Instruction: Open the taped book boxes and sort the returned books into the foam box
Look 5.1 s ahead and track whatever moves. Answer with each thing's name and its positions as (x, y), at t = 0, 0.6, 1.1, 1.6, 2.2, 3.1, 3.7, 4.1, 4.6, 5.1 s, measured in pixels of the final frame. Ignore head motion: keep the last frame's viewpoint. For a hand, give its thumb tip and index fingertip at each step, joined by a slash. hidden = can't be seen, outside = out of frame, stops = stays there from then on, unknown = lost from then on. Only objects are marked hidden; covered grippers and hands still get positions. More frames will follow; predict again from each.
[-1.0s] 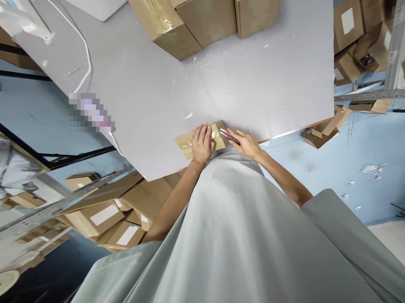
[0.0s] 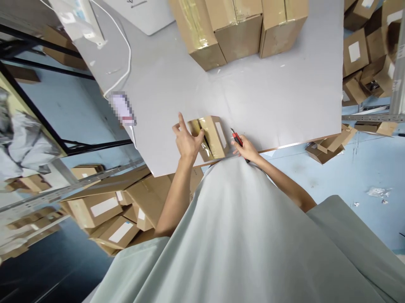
red and black utility knife: (237, 138) (231, 133) (229, 129) (228, 125) (236, 138) (238, 148) (257, 140) (256, 133) (253, 141) (253, 141)
left hand: (201, 132)/(184, 118) (208, 136)/(199, 122) (212, 135)/(209, 118) (212, 134)/(209, 119) (215, 139)/(212, 124) (222, 153)/(220, 145) (217, 155)/(213, 146) (192, 153)/(189, 140) (194, 154)/(193, 143) (192, 156)/(198, 157)
right hand: (232, 142)/(234, 141) (228, 133)/(230, 132) (229, 133)/(230, 125) (230, 130)/(228, 121) (239, 143)/(234, 136) (239, 149)/(238, 140) (257, 143)/(260, 136) (263, 131)/(266, 126) (247, 138)/(248, 132) unknown

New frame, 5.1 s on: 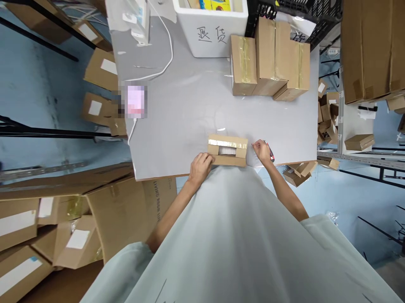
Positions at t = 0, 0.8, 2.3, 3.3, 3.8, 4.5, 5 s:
small cardboard box: (227, 151) (223, 143) (221, 146) (221, 153) (227, 154) (290, 135) (306, 135)
white foam wrap: (228, 151) (223, 142) (223, 148) (222, 150) (193, 150) (254, 134) (261, 138)
translucent white foam sheet: hidden hidden hidden hidden (185, 148) (268, 133) (280, 137)
left hand: (207, 160)/(212, 162) (217, 157)/(219, 154) (219, 150)/(224, 143) (214, 153)/(220, 150) (194, 150)/(192, 148) (255, 136)/(252, 135) (261, 140)/(257, 138)

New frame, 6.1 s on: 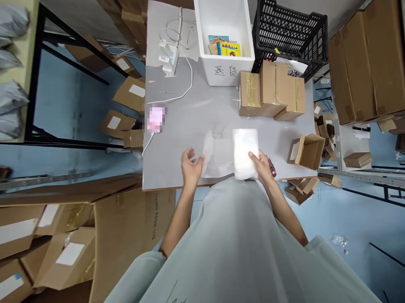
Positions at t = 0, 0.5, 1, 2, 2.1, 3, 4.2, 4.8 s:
small green and yellow book: hidden hidden (239, 163) hidden hidden (249, 160) (224, 162) (227, 158)
white foam wrap: (246, 153) (238, 155) (240, 161) (244, 176) (245, 173) (250, 159) (253, 154) (255, 160)
translucent white foam sheet: (215, 156) (218, 163) (218, 163) (218, 163) (218, 163) (218, 163) (237, 162) (250, 169)
left hand: (204, 153)/(198, 149) (233, 158)/(232, 158) (229, 163)/(229, 158) (235, 169)/(237, 173) (243, 172)/(241, 168) (245, 157)/(239, 158) (221, 161)/(219, 161) (222, 159)/(222, 158)
right hand: (250, 152)/(248, 150) (245, 153)/(246, 147) (244, 156)/(241, 158) (248, 165)/(247, 166) (247, 164)/(249, 163) (254, 150)/(251, 154) (244, 162)/(243, 156) (257, 166)/(253, 163)

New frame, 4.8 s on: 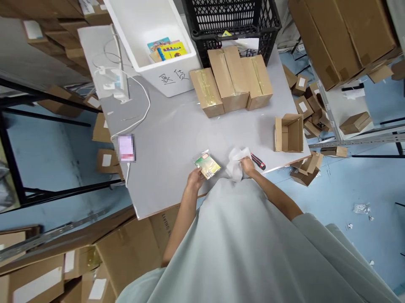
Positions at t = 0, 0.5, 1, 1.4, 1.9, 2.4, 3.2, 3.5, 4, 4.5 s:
small green and yellow book: (208, 165) (214, 157) (220, 153) (218, 158) (203, 164) (202, 170) (213, 161) (213, 161) (218, 158) (218, 167)
white foam wrap: (239, 158) (301, 131) (285, 136) stops
translucent white foam sheet: (234, 170) (289, 136) (286, 139) hidden hidden hidden hidden hidden hidden hidden
clear plastic bag: (208, 165) (215, 157) (220, 153) (218, 158) (205, 164) (210, 165) (216, 159) (215, 158) (220, 157) (221, 164)
left hand: (203, 168)/(202, 167) (210, 159)/(209, 158) (215, 155)/(210, 156) (215, 158)/(211, 157) (202, 165)/(200, 161) (196, 161)/(207, 162) (210, 167)/(208, 163) (210, 169)/(209, 163) (212, 171)/(209, 162) (216, 167)/(215, 169)
right hand: (243, 163)/(239, 161) (306, 135)/(301, 134) (280, 140)/(282, 139) (231, 161)/(229, 158) (213, 163)/(213, 165) (203, 162)/(210, 163) (211, 170)/(212, 166) (211, 169)/(211, 169) (217, 164)/(217, 165) (220, 170)/(218, 172)

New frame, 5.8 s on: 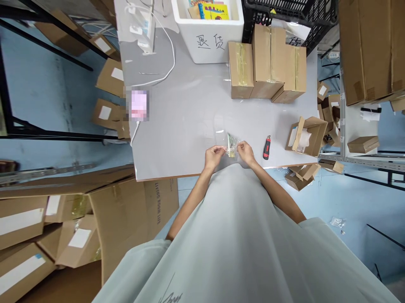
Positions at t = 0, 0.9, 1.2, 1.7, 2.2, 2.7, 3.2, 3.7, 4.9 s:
small green and yellow book: (231, 146) (233, 145) (232, 145) (231, 144) (233, 145) (226, 145) (227, 145) (228, 144) (215, 150)
clear plastic bag: (230, 146) (231, 145) (231, 144) (230, 145) (227, 146) (228, 144) (227, 143) (225, 136) (225, 142)
left hand: (228, 149)/(225, 150) (224, 148)/(222, 149) (227, 148)/(224, 149) (214, 148)/(213, 149) (225, 153)/(219, 146) (217, 146)/(215, 148) (217, 142)/(216, 145) (224, 146)/(220, 148) (206, 148)/(205, 147)
right hand: (237, 146)/(235, 148) (234, 145)/(238, 151) (227, 148)/(233, 154) (244, 146)/(248, 151) (230, 148)/(235, 152) (239, 145)/(242, 149) (228, 147)/(230, 149) (232, 145)/(236, 147) (245, 144)/(245, 140)

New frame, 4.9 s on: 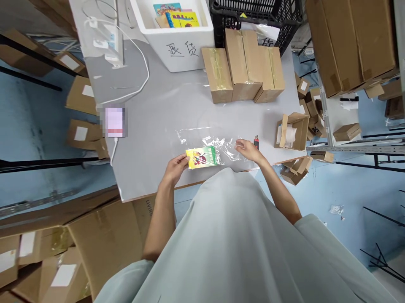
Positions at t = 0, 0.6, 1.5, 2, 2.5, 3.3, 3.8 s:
small green and yellow book: (202, 157) (204, 157) (208, 156) (216, 158) (230, 149) (251, 147) (251, 147)
clear plastic bag: (212, 148) (214, 148) (216, 146) (213, 151) (170, 147) (286, 137) (277, 129)
left hand: (192, 157)/(192, 156) (194, 156)/(194, 156) (197, 155)/(197, 155) (205, 157)/(206, 157) (160, 157)/(157, 158) (287, 132)/(286, 124) (275, 139)/(276, 137)
right hand: (232, 148)/(232, 143) (237, 145)/(238, 143) (240, 142)/(238, 146) (222, 156)/(227, 156) (233, 148)/(239, 149) (286, 145)/(283, 142) (278, 137)/(279, 135)

